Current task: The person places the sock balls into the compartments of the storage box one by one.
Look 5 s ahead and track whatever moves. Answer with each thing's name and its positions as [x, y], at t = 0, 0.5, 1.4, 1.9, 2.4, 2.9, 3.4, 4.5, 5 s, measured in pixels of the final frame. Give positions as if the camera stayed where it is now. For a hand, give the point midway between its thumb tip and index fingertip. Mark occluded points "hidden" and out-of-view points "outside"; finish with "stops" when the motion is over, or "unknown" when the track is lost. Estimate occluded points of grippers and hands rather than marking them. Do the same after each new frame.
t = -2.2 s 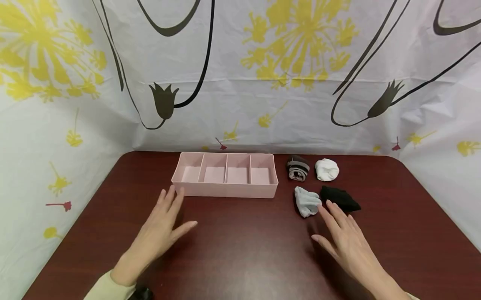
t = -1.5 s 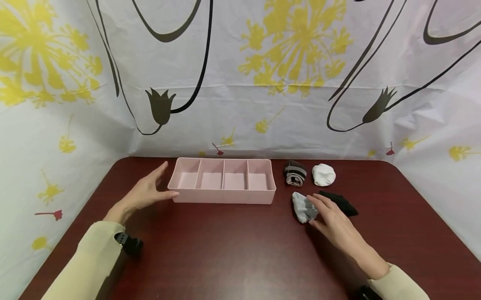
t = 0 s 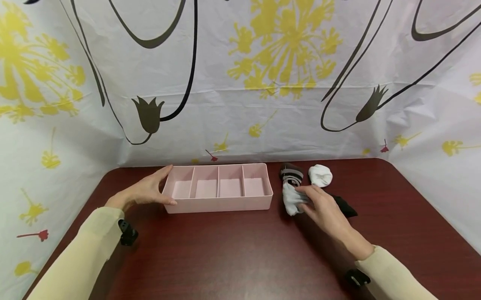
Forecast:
light gray sock ball: [295, 198] [264, 177] [255, 185] stops
black sock ball: [342, 207] [342, 207] [342, 207] [342, 207] [342, 207] [342, 207] [333, 206] [303, 185] [276, 173]
right hand: [301, 197] [271, 175] [259, 184] [259, 186] [315, 179] [339, 207] [339, 205] [311, 185] [284, 172]

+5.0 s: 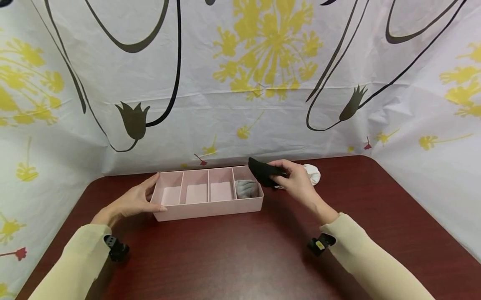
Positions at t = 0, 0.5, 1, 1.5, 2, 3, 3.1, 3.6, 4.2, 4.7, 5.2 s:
black sock ball: [265, 172] [238, 170] [223, 178] [217, 189] [217, 192] [222, 189] stops
right hand: [273, 172] [246, 168] [232, 175] [224, 183] [224, 188] [281, 165] [285, 167] [288, 171] stops

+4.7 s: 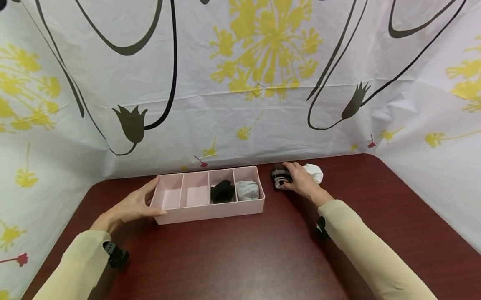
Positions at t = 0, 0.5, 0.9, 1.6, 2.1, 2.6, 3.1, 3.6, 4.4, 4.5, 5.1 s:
brown striped sock ball: [281, 177] [281, 177] [280, 171] [251, 162] [225, 167] [205, 171] [195, 178] [192, 186] [191, 191] stops
right hand: [287, 174] [288, 173] [286, 168] [258, 162] [232, 165] [211, 170] [201, 176] [196, 183] [198, 189] [199, 191] [203, 189]

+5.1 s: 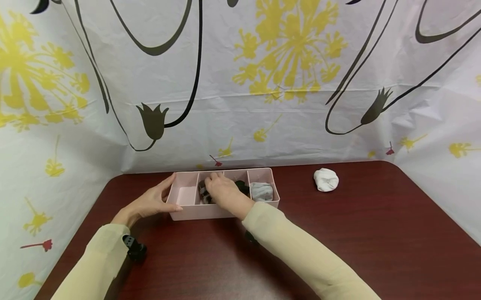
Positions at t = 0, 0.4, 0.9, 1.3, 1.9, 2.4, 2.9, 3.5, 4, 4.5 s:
right hand: [218, 188] [217, 192] [214, 187] [251, 173] [325, 171] [337, 171] [339, 172] [335, 174] stops

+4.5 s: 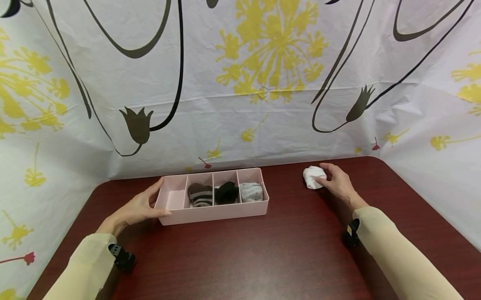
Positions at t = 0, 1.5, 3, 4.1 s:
white sock ball: [314, 177] [316, 177] [271, 162] [228, 160]
right hand: [323, 172] [324, 173] [280, 158] [238, 156]

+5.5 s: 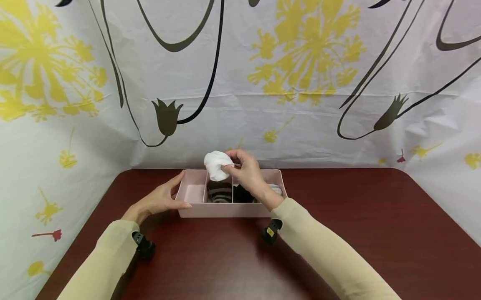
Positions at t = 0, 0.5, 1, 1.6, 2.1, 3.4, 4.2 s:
white sock ball: [218, 165] [205, 171] [199, 176] [196, 182] [194, 184] [191, 190] [189, 193]
right hand: [227, 162] [215, 167] [208, 172] [204, 175] [200, 176] [196, 184] [193, 190]

